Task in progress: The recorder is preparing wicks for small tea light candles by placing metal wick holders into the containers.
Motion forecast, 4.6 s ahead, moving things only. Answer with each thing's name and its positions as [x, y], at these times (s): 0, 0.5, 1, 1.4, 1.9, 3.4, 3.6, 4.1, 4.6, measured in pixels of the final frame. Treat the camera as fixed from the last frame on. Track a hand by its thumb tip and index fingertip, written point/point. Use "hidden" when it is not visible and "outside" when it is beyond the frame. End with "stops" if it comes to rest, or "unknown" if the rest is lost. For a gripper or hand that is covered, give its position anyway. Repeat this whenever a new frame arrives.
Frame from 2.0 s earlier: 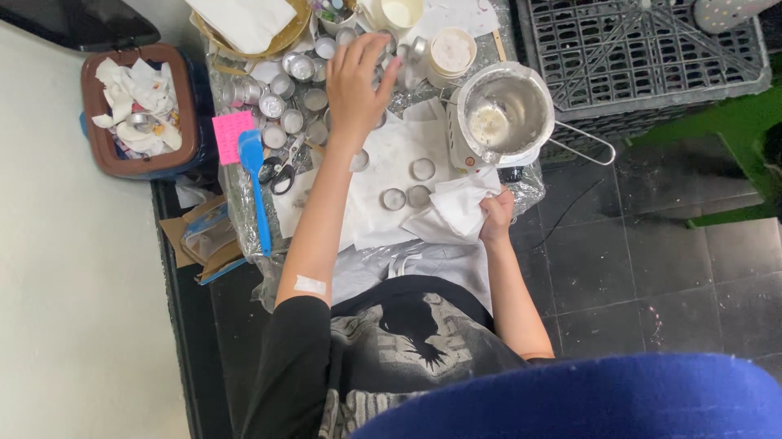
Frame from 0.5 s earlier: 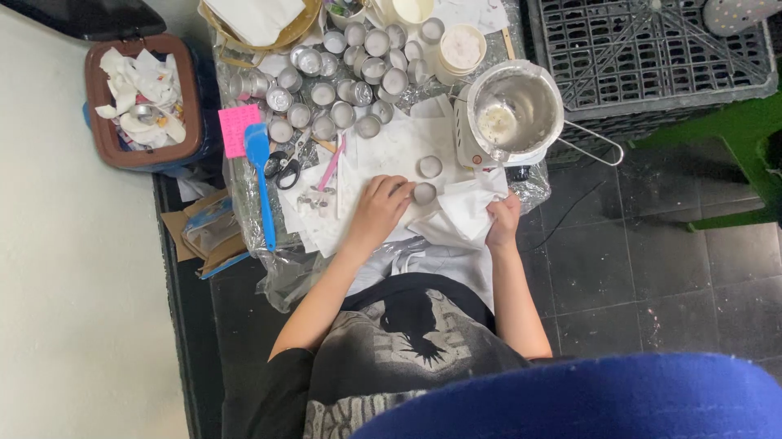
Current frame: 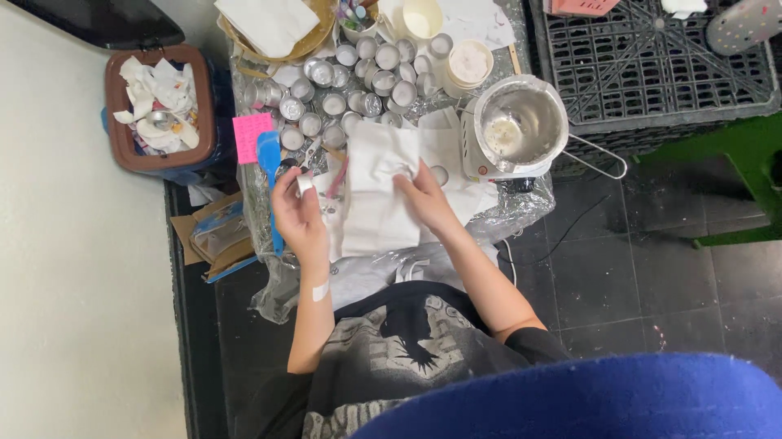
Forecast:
white paper towel: [381, 185] [373, 150] stops
silver tea light cup: [304, 183] [381, 160] [388, 172] [381, 180] [384, 179] [402, 175] stops
left hand: [314, 187]/[293, 170] [378, 163]/[374, 143] [375, 172]/[385, 153] [370, 175]/[383, 164] [373, 168]/[393, 158] [396, 187]/[391, 153] [395, 187]/[395, 156] [393, 190]/[392, 157] [398, 189]/[389, 157]
right hand: [399, 176]/[401, 150] [428, 182]/[418, 164] [406, 180]/[408, 172] [411, 181]/[405, 164] [405, 184]/[403, 177] [423, 175]/[419, 167] [420, 178]/[418, 170] [412, 183]/[410, 177] [416, 180]/[415, 175]

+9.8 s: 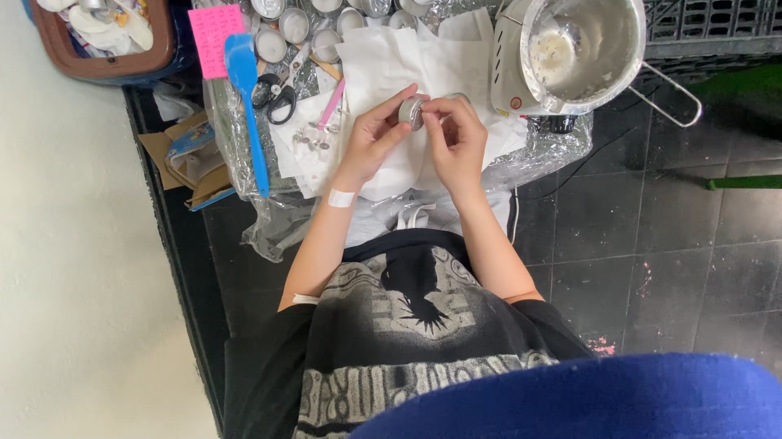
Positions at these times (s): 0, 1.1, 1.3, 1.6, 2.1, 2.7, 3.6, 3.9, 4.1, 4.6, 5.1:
silver tea light cup: [412, 113] [411, 110] [415, 111] [418, 114] [423, 115] [414, 125] [402, 105] stops
thin metal pin: hidden hidden hidden hidden hidden [435, 126] [405, 124] [410, 117] stops
left hand: [411, 126]/[415, 86] [411, 126]/[412, 87] [416, 128]/[416, 90] [419, 135]/[420, 96] [425, 139]/[423, 95] [414, 135]/[427, 113] [398, 122]/[397, 124] [394, 118]/[398, 112] [397, 120]/[400, 113] [400, 122]/[400, 113] [401, 126]/[402, 117]
right hand: [426, 113]/[426, 109] [477, 122]/[483, 120] [629, 50]/[636, 48] [599, 57]/[603, 57] [580, 80]/[572, 71] [442, 137]/[442, 130] [411, 132]/[410, 127] [415, 124]/[415, 120] stops

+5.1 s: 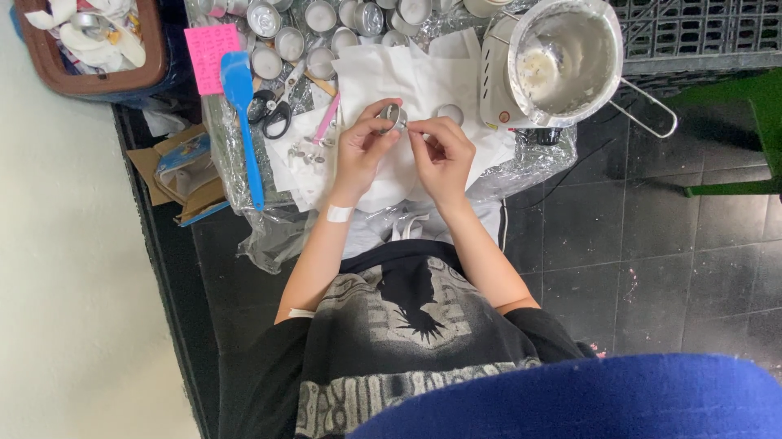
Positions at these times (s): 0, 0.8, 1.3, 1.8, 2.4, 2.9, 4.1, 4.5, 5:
left hand: [396, 136]/[396, 127] [383, 133]/[391, 126] [379, 130]/[385, 129] [386, 131]/[384, 130] [394, 136]/[396, 135] [400, 140]/[399, 136] [392, 138]/[390, 126] [393, 138]/[391, 128] [387, 132]/[389, 128]
right hand: [413, 131]/[412, 126] [420, 132]/[421, 128] [417, 135]/[418, 131] [416, 136]/[417, 132] [412, 139]/[413, 135] [416, 138]/[417, 134] [406, 144]/[406, 140] [412, 140]/[413, 136] [401, 144]/[403, 139]

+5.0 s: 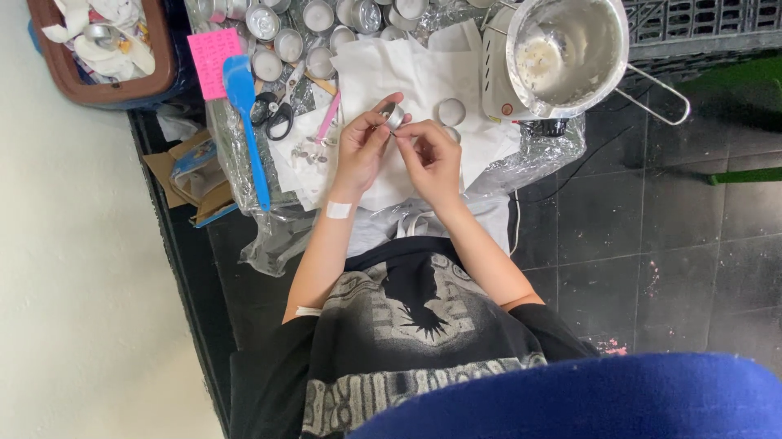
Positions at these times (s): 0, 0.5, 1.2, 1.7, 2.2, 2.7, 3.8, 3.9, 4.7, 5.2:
silver tea light cup: hidden hidden hidden [442, 142] [442, 142] hidden [398, 124] [396, 128] [390, 127] [380, 124]
thin metal pin: [393, 132] [399, 124] [419, 121] [495, 100] [591, 74] hidden hidden hidden [397, 127] hidden
left hand: [386, 129]/[388, 125] [383, 128]/[387, 123] [376, 125]/[382, 119] [393, 130]/[395, 128] [411, 130]/[388, 116] [460, 167]/[465, 133] [401, 146]/[393, 106] [396, 145]/[392, 110] [388, 146]/[390, 127] [388, 140]/[383, 130]
right hand: [400, 140]/[401, 136] [408, 130]/[409, 127] [422, 131]/[423, 128] [574, 85]/[580, 81] [575, 78]/[596, 95] [609, 114]/[612, 73] [413, 140]/[412, 114] [418, 136]/[409, 110] [401, 135]/[403, 128] [398, 135]/[396, 125]

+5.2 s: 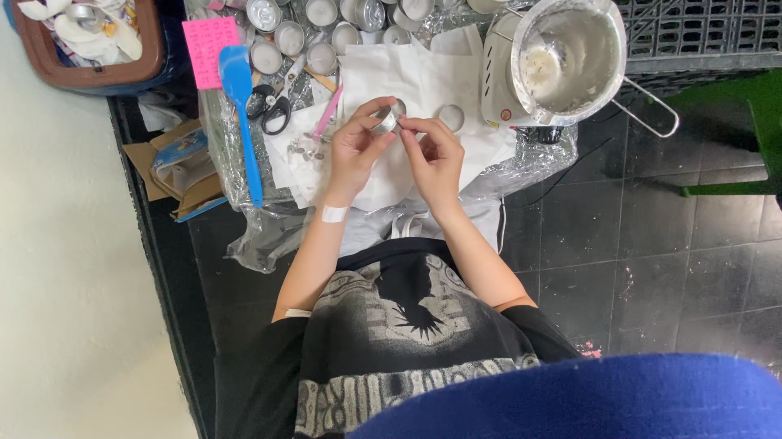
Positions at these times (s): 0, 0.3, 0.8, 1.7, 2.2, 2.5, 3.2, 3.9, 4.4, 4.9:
right hand: [403, 133]/[402, 122] [400, 133]/[399, 125] [400, 138]/[401, 132] [402, 136]/[400, 130] [407, 131]/[406, 123] [405, 132]/[404, 124] [403, 136]/[401, 130] [408, 131]/[409, 127] [405, 136]/[405, 133] [516, 153]/[525, 145]

